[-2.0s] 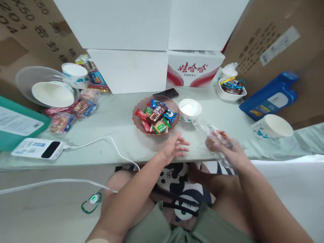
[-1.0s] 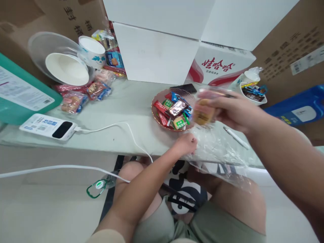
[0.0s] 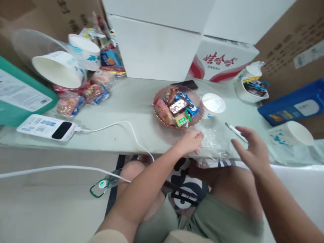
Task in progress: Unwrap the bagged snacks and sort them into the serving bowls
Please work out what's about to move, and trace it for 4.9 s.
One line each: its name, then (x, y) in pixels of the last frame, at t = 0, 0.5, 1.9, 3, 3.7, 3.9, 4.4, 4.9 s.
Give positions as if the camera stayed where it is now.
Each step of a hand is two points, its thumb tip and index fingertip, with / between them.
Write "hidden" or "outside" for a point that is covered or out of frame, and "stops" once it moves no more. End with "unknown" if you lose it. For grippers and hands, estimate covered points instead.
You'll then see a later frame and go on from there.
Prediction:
clear plastic wrap: (214, 143) (220, 146) (240, 151) (224, 152) (217, 150) (239, 177) (224, 167) (222, 166)
left hand: (205, 138)/(205, 145) (200, 129)/(203, 131) (217, 172)/(225, 151) (208, 135)/(204, 143) (204, 138)/(201, 135) (219, 138)/(213, 140) (228, 156)/(222, 156) (230, 156)/(225, 151)
right hand: (236, 136)/(237, 125) (231, 167)/(229, 165) (266, 169)/(267, 170) (249, 159)/(247, 156) (219, 163)/(214, 151) (257, 168)/(240, 156) (237, 165)/(233, 162) (237, 161)/(234, 157)

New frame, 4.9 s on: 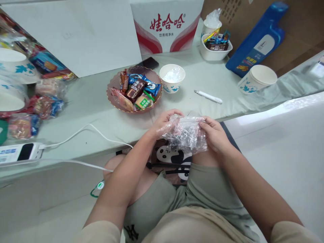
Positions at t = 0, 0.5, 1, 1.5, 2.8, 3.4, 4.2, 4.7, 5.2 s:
clear plastic wrap: (185, 133) (183, 126) (183, 118) (186, 120) (171, 78) hidden hidden hidden hidden
white paper cup with blue leaves: (172, 78) (172, 78) (172, 78) (172, 78) (174, 78) (221, 60) (211, 41) (208, 35) (208, 35)
left hand: (184, 121)/(184, 118) (176, 119)/(177, 120) (180, 120)/(178, 115) (174, 115)/(173, 115) (156, 110)/(161, 106) (154, 106)/(159, 103) (185, 112)/(190, 117) (171, 112)/(177, 111) (125, 101)/(109, 92)
right hand: (198, 123)/(198, 121) (191, 120)/(195, 116) (190, 116)/(195, 115) (198, 117)/(198, 123) (172, 85)/(175, 85) (214, 63)/(218, 62) (210, 44)/(211, 37) (182, 76)/(178, 64) (154, 106)/(154, 102)

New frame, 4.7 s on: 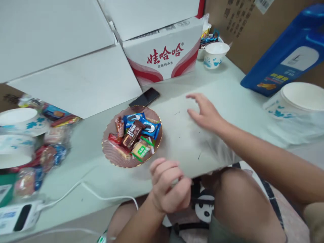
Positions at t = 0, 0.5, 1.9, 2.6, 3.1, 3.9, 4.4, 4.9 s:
pink scalloped serving bowl: (132, 136) (136, 136) (219, 72) (218, 61) (224, 64) stops
white paper cup with blue leaves: (15, 150) (15, 150) (15, 150) (15, 150) (15, 150) (3, 163) (44, 141) (181, 129)
clear plastic bowl: outside outside outside outside outside outside (8, 152) (173, 134)
left hand: (176, 179)/(184, 183) (123, 151)/(108, 140) (215, 74)/(202, 68) (216, 59)/(205, 54) (153, 123)/(156, 130) (44, 192)/(32, 185) (29, 203)/(23, 200) (120, 163)/(117, 158)
right hand: (189, 110)/(182, 98) (156, 154)/(156, 148) (208, 110)/(215, 97) (213, 107)/(218, 94) (172, 133)/(171, 123) (52, 159)/(23, 159) (77, 151)/(75, 146) (196, 143)/(196, 136)

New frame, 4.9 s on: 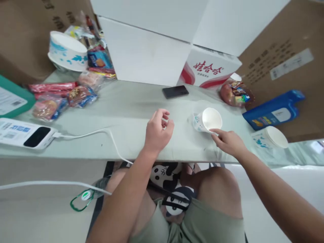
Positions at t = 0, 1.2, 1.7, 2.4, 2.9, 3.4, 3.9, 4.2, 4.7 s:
white paper cup with blue leaves: (208, 121) (178, 113) (179, 112) stops
clear plastic bowl: (201, 122) hidden hidden hidden hidden hidden hidden hidden (217, 120)
wrapped brown and blue snack bundle: (82, 96) (82, 96) (78, 99) (124, 113) (124, 114) (123, 112) (122, 111) (128, 112) (135, 114)
wrapped pale pink snack bundle: (91, 81) (91, 81) (104, 88) (121, 98) (154, 112) stops
wrapped blue biscuit bundle: (100, 59) (100, 59) (100, 59) (100, 59) (92, 66) (95, 71) (94, 79) (105, 88) (137, 103)
bundle of yellow, silver and red snack bars: (103, 72) (103, 72) (103, 72) (103, 72) (104, 80) (106, 82) (108, 87) (117, 97) (137, 90)
left hand: (170, 121)/(169, 116) (154, 116)/(150, 108) (142, 129)/(146, 128) (137, 129)/(142, 127) (140, 123)/(142, 122) (130, 119)/(132, 116) (126, 116)/(125, 112) (131, 117)/(131, 114) (142, 120)/(136, 115)
right hand: (212, 135)/(209, 132) (178, 123)/(185, 126) (73, 110)/(70, 90) (122, 117)/(121, 107) (74, 64)/(84, 53) (82, 71)/(92, 63) (96, 88)/(89, 69) (112, 98)/(99, 79) (139, 102)/(133, 90)

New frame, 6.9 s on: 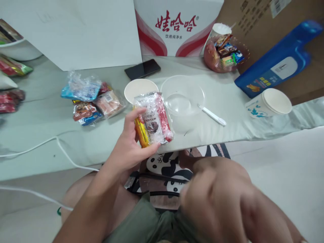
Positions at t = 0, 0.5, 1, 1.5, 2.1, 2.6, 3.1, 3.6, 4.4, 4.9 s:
bundle of yellow, silver and red snack bars: (152, 120) (147, 116) (147, 118) (130, 114) (165, 147) (160, 132) (144, 121) (164, 133) (155, 140) (157, 152)
clear plastic wrap: (153, 116) (146, 114) (147, 114) (127, 111) (166, 146) (161, 127) (153, 139) (168, 129) (150, 149) (117, 151)
white utility knife: (213, 115) (228, 109) (165, 127) (218, 113) (222, 122) stops
left hand: (159, 143)/(146, 111) (152, 138)/(143, 120) (153, 137)/(144, 127) (137, 132)/(118, 117) (168, 153)/(168, 135) (161, 139)/(158, 123) (143, 122)/(141, 117) (171, 146)/(153, 118) (135, 113)/(131, 122) (89, 111)/(90, 120)
right hand: (221, 193)/(208, 191) (227, 115)/(225, 117) (173, 139)/(177, 155) (217, 123)/(216, 126) (181, 140)/(179, 125) (192, 130)/(191, 118) (172, 159)/(168, 167) (160, 146)/(156, 131) (165, 138)/(152, 143) (165, 139)/(149, 141)

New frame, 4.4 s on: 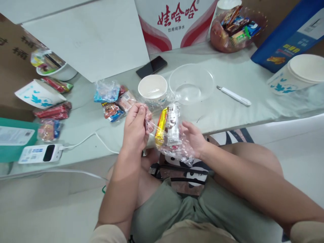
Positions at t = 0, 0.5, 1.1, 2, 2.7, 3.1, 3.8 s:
bundle of yellow, silver and red snack bars: (169, 126) (172, 136) (188, 125) (184, 88) stops
clear plastic wrap: (165, 132) (139, 133) (111, 135) (135, 153) (180, 136) (172, 124) (168, 133)
left hand: (149, 101)/(147, 110) (116, 103)/(118, 109) (71, 109)/(63, 117) unknown
right hand: (177, 121)/(166, 128) (177, 122)/(163, 127) (185, 115)/(176, 113) (148, 144)/(150, 126) (210, 91)/(209, 90) (197, 112)/(195, 111) (207, 115)/(209, 113)

